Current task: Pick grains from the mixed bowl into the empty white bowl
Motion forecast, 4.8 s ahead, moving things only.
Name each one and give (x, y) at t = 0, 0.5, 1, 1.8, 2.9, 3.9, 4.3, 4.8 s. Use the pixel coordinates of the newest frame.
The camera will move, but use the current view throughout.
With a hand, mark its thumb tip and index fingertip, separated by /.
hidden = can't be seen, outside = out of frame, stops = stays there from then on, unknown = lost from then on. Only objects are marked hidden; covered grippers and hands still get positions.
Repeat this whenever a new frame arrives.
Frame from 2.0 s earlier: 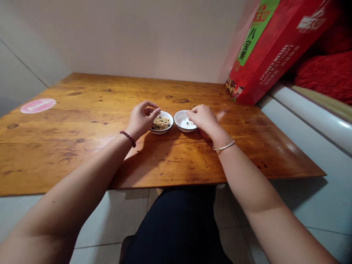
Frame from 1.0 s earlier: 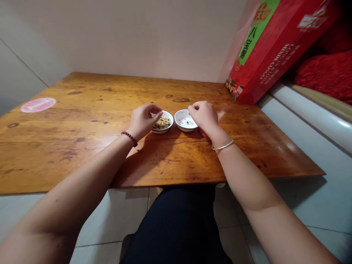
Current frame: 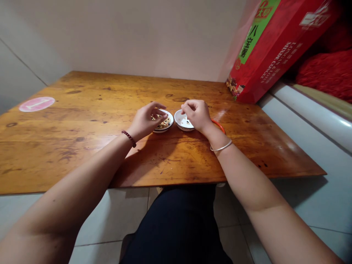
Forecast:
small pale yellow grain: (167, 115) (168, 115) (167, 115) (172, 116) (192, 109) (190, 107) (188, 107) hidden
left hand: (168, 117)/(165, 110) (170, 116)/(166, 109) (170, 115)/(167, 110) (171, 118)/(169, 118) (163, 110)/(162, 108) (157, 124)/(165, 126) (164, 123)/(164, 120) (167, 122)/(165, 120)
right hand: (182, 105)/(181, 115) (183, 104)/(182, 115) (181, 106)/(182, 116) (173, 114)/(175, 122) (194, 110)/(195, 118) (191, 106)/(193, 115) (188, 106)/(189, 116) (183, 109)/(184, 118)

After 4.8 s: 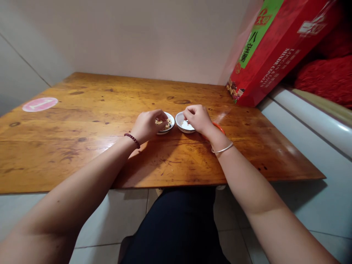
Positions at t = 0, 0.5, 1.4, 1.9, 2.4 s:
left hand: (168, 124)/(166, 122) (160, 106)/(157, 108) (165, 117)/(163, 113) stops

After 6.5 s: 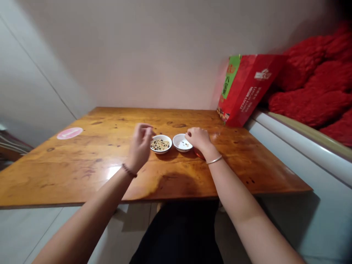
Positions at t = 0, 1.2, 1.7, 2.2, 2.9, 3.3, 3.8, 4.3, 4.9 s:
left hand: (156, 130)/(156, 127) (157, 143)/(160, 147) (157, 142)/(162, 142) (165, 140)/(165, 138) (165, 138)/(164, 137) (166, 138)/(164, 136) (165, 138)/(164, 136) stops
right hand: (187, 134)/(188, 137) (177, 136)/(178, 140) (176, 136)/(177, 141) (178, 133)/(179, 140) (174, 139)/(177, 145) stops

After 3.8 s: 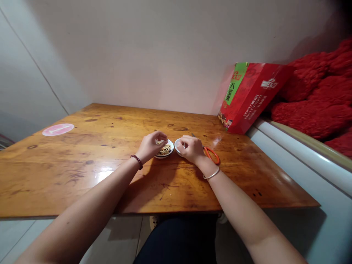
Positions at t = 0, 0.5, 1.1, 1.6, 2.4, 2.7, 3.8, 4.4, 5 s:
left hand: (168, 142)/(166, 139) (166, 143)/(167, 140) (167, 144)/(168, 140) (166, 144)/(168, 140) (167, 145)/(168, 145) stops
right hand: (178, 143)/(181, 149) (178, 143)/(181, 150) (179, 143)/(183, 149) (178, 144)/(182, 150) (178, 143)/(181, 150) (177, 143)/(180, 150) (176, 140)/(178, 145) stops

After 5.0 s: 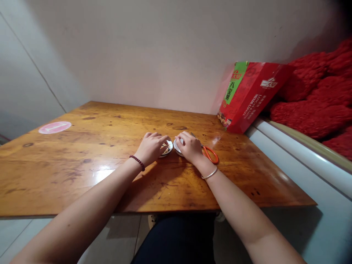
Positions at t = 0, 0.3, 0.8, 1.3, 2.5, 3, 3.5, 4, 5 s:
left hand: (167, 145)/(168, 143) (166, 145)/(168, 142) (164, 146)/(166, 143) (168, 143)/(169, 141) (152, 139)/(162, 135) (155, 141)/(165, 139) (154, 142)/(165, 140) (155, 142)/(165, 140) (157, 147)/(163, 150)
right hand: (176, 137)/(177, 142) (175, 138)/(176, 142) (171, 142)/(172, 145) (171, 144)/(172, 147) (192, 146)/(190, 148) (185, 145)/(185, 146) (183, 141)/(181, 141) (185, 143)/(183, 143) (181, 139)/(180, 143)

